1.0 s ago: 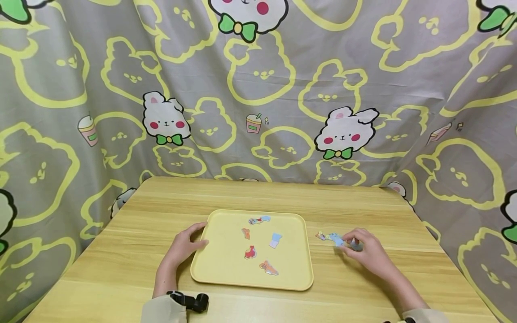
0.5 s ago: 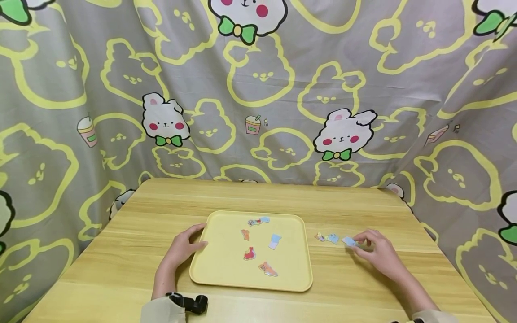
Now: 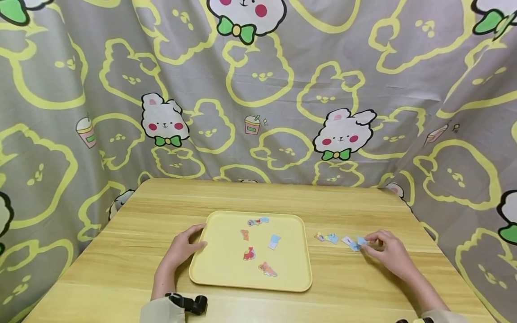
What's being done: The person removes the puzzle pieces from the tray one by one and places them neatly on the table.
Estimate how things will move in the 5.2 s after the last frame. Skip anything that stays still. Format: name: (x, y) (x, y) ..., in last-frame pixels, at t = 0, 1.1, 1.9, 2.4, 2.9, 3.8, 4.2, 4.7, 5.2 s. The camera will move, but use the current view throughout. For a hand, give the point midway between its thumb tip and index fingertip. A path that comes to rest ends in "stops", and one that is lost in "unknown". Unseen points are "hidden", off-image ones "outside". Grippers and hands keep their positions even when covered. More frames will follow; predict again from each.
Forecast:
right hand: (367, 246) (372, 248) (371, 249) (368, 244) (354, 241) (316, 240) (304, 241) (289, 243) (279, 245)

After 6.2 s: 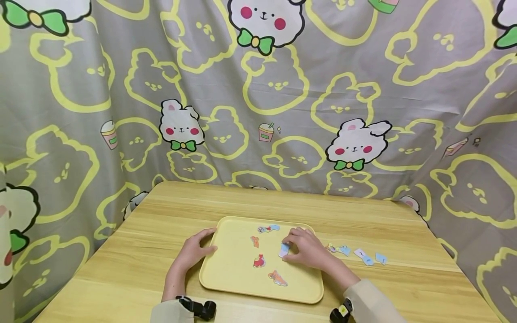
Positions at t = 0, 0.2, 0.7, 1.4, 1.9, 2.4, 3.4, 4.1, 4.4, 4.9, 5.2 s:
blue and white puzzle piece: (284, 250) (284, 250) (286, 244) (288, 241) (296, 242) (302, 242) (325, 244) (342, 245) (350, 247) (360, 248) (367, 248)
right hand: (283, 254) (283, 254) (284, 247) (288, 244) (295, 245) (302, 244) (325, 246) (342, 248) (350, 249) (360, 250) (368, 251)

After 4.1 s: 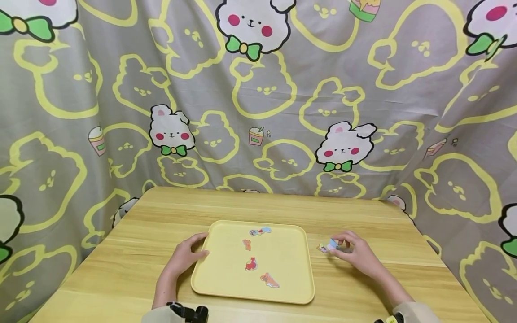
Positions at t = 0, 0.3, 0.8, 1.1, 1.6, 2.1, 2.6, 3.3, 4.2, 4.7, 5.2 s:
blue and white puzzle piece: (332, 245) (340, 247) (349, 248) (356, 247) (369, 251) (377, 254) (385, 257) stops
right hand: (332, 247) (340, 249) (350, 249) (357, 249) (370, 252) (378, 255) (385, 259) (385, 263) (385, 262) (386, 262) (377, 262)

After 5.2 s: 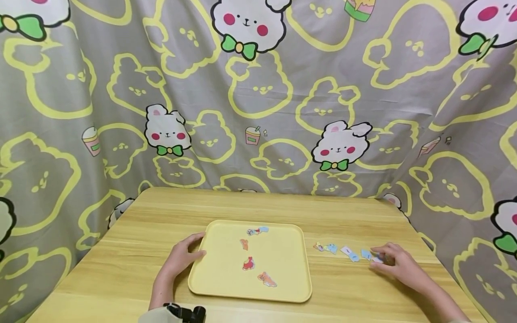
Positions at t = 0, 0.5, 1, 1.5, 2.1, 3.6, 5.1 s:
right hand: (373, 259) (355, 259) (334, 261) (314, 260) (292, 265) (266, 284) (268, 275)

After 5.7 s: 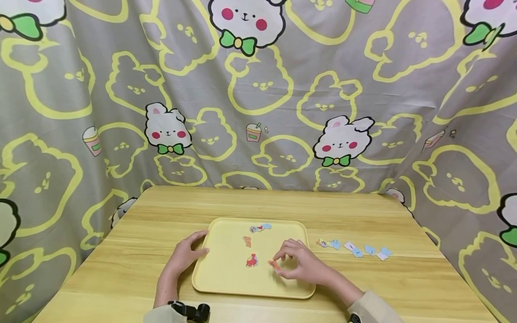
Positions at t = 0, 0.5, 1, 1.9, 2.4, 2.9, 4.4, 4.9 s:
orange bear puzzle piece: (276, 266) (285, 265) (297, 263) (316, 259) (326, 258) stops
right hand: (275, 270) (285, 268) (297, 267) (316, 263) (326, 262) stops

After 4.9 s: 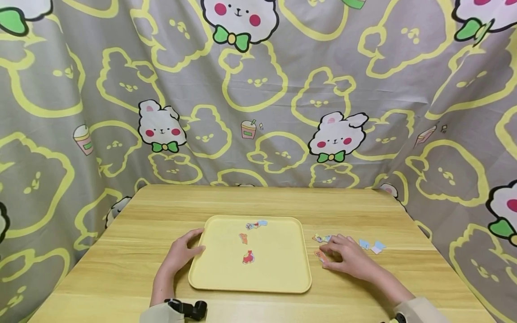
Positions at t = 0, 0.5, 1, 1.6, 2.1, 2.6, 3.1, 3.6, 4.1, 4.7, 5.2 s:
right hand: (322, 260) (320, 257) (307, 254) (287, 253) (273, 255) (260, 257) (252, 259) (249, 259) (248, 260) (249, 259) (251, 254)

